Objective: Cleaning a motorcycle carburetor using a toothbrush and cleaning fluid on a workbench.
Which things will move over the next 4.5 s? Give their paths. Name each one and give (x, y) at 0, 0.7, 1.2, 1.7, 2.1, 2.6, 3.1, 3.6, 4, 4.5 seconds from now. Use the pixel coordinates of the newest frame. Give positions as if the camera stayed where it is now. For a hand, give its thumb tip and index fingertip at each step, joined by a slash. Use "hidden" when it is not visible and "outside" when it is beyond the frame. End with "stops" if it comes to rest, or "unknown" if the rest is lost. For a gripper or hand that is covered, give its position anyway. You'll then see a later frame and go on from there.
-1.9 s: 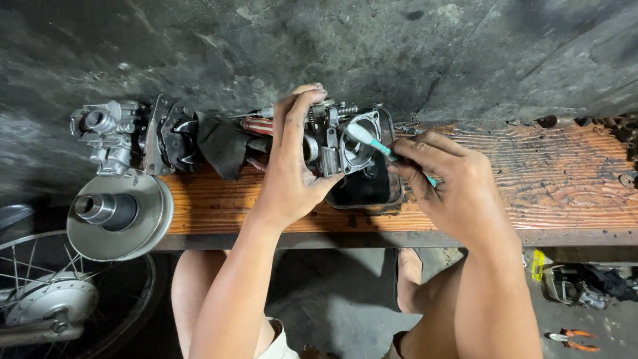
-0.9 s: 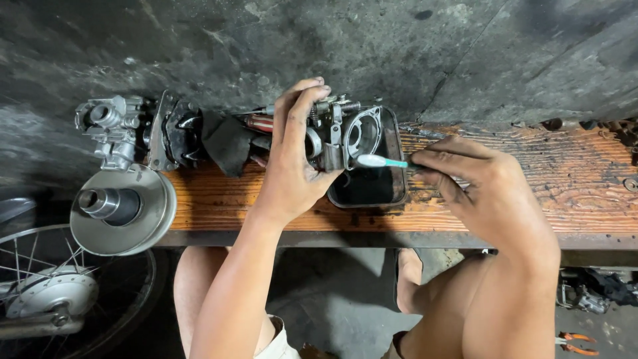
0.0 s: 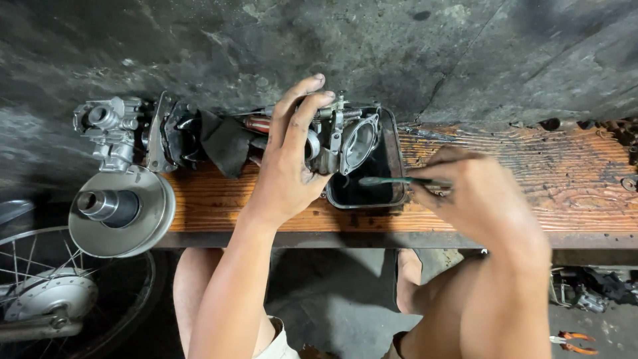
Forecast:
green and white toothbrush: (409, 181) (418, 152) (421, 147) (419, 167) (417, 168) (410, 181) (396, 185) (435, 161) (412, 179) (442, 167)
left hand: (341, 152)/(329, 98) (349, 163)/(329, 96) (349, 162)/(327, 96) (344, 152)/(332, 102) (333, 144)/(346, 118) (325, 131)/(361, 135) (345, 146)/(322, 107) (318, 142)/(347, 113) (311, 137)/(342, 125) (341, 147)/(321, 113)
right hand: (416, 188)/(418, 175) (434, 164)/(423, 145) (440, 159)/(425, 138) (429, 179)/(419, 161) (430, 182)/(418, 158) (420, 193)/(408, 177) (404, 188)/(398, 181) (439, 169)/(433, 153) (419, 189)/(405, 172) (442, 175)/(443, 160)

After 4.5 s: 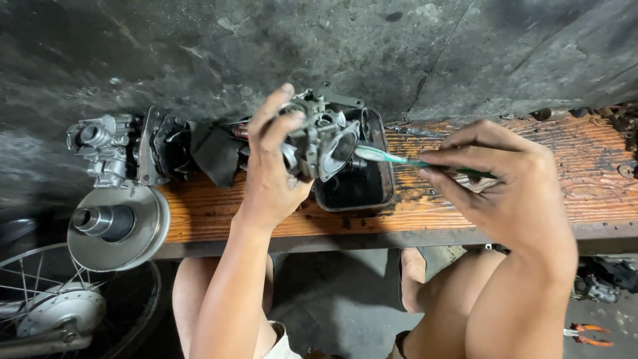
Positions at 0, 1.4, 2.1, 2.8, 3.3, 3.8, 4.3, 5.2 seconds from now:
metal carburetor body with throttle pulley: (322, 137) (320, 140) (320, 138) (327, 136) (331, 132) (331, 134) (341, 142) (345, 145)
green and white toothbrush: (424, 165) (380, 183) (395, 156) (408, 161) (407, 170) (394, 179) (410, 186) (396, 168)
left hand: (326, 150)/(299, 119) (327, 155)/(290, 121) (315, 164)/(288, 108) (309, 142)/(328, 130) (323, 142)/(341, 142) (307, 135)/(338, 133) (309, 158)/(324, 123) (313, 164)/(335, 123)
right hand: (425, 172)/(425, 158) (387, 197)/(383, 179) (394, 159)/(399, 153) (402, 169)/(408, 159) (403, 176)/(406, 168) (392, 190)/(395, 174) (415, 195)/(415, 187) (402, 174)/(401, 164)

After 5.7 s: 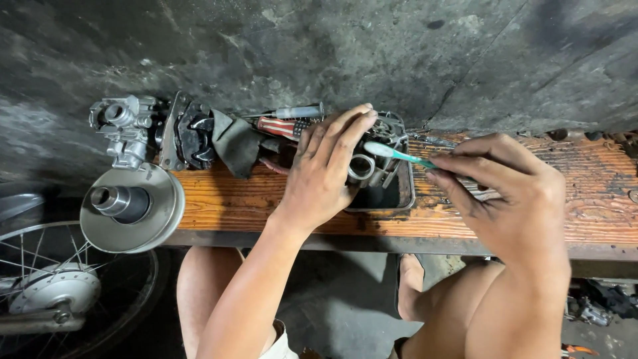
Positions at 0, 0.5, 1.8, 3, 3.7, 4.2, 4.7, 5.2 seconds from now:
metal carburetor body with throttle pulley: (373, 150) (373, 152) (363, 147) (361, 146) (383, 147) (383, 149) (382, 151) (361, 144)
green and white toothbrush: (429, 165) (469, 159) (435, 177) (449, 150) (441, 146) (452, 140) (442, 139) (443, 140)
left hand: (348, 163)/(370, 118) (352, 162)/(365, 117) (338, 151)/(386, 125) (369, 164)/(349, 105) (379, 154)/(391, 139) (377, 192)/(364, 114) (386, 205)/(370, 112) (366, 172)/(351, 111)
right hand: (433, 169)/(437, 160) (461, 161)/(469, 152) (435, 184)/(440, 175) (414, 175)/(428, 170) (378, 184)/(397, 125) (396, 162)/(413, 136) (422, 138)/(414, 138) (451, 147)/(446, 161)

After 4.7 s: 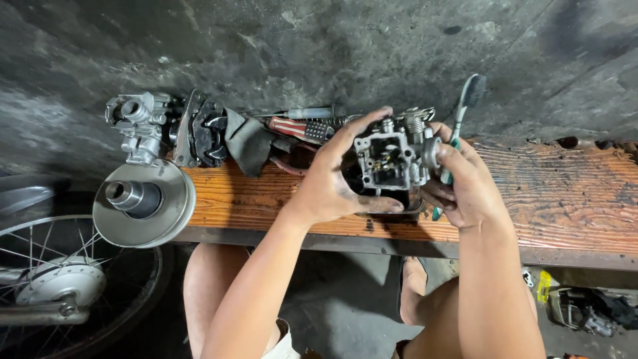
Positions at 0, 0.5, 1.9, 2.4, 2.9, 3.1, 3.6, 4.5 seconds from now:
metal carburetor body with throttle pulley: (394, 153) (373, 146) (367, 139) (365, 141) (361, 135) (370, 135) (362, 133) (357, 130)
green and white toothbrush: (454, 143) (454, 144) (459, 171) (441, 151) (467, 171) (417, 199) (452, 199) (424, 182)
left hand: (398, 207)/(385, 114) (377, 173)/(366, 112) (371, 169)/(355, 110) (369, 175)/(353, 109) (353, 170)/(362, 111) (354, 165)/(368, 121) (347, 163)/(365, 126) (335, 159)/(363, 126)
right hand: (433, 141)/(425, 141) (463, 151)/(457, 165) (455, 182)/(457, 166) (441, 157)/(442, 147) (466, 180)/(469, 165) (417, 207)/(417, 201) (459, 215)/(451, 199) (429, 197)/(430, 184)

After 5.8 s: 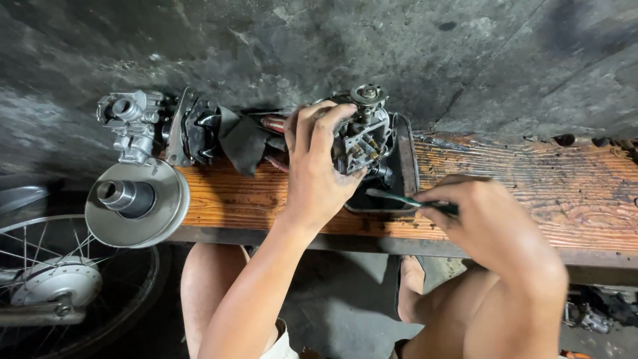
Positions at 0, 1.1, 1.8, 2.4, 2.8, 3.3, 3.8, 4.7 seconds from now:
metal carburetor body with throttle pulley: (361, 134) (350, 128) (356, 131) (350, 135) (348, 137) (350, 135) (349, 134) (356, 132)
green and white toothbrush: (415, 202) (410, 188) (422, 177) (423, 200) (419, 202) (400, 179) (398, 186) (426, 202)
left hand: (364, 165)/(349, 111) (337, 162)/(342, 118) (358, 159)/(346, 115) (363, 164)/(332, 104) (365, 163)/(330, 106) (366, 168)/(331, 107) (360, 161)/(330, 106) (362, 156)/(340, 110)
right hand: (425, 213)/(421, 199) (422, 204)/(418, 187) (424, 188)/(427, 175) (432, 208)/(431, 197) (424, 216)/(422, 199) (402, 190)/(405, 179) (408, 197)/(402, 182) (439, 213)/(437, 197)

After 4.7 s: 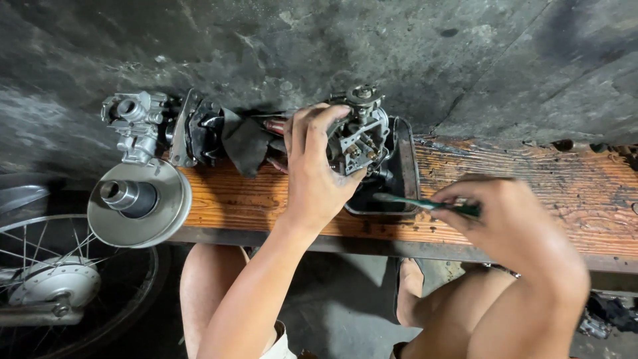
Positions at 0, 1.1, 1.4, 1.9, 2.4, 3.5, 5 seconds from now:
metal carburetor body with throttle pulley: (359, 134) (358, 133) (358, 137) (364, 137) (373, 137) stops
green and white toothbrush: (427, 204) (416, 172) (427, 160) (453, 190) (404, 203) (434, 176) (411, 198)
left hand: (364, 158)/(343, 112) (371, 160)/(342, 113) (375, 163)/(345, 113) (372, 162)/(350, 110) (377, 166)/(365, 124) (360, 156)/(365, 123) (353, 162)/(358, 118)
right hand: (440, 215)/(438, 200) (421, 184)/(428, 173) (441, 168)/(437, 159) (468, 203)/(457, 190) (415, 209)/(411, 196) (439, 191)/(444, 180) (420, 208)/(413, 194)

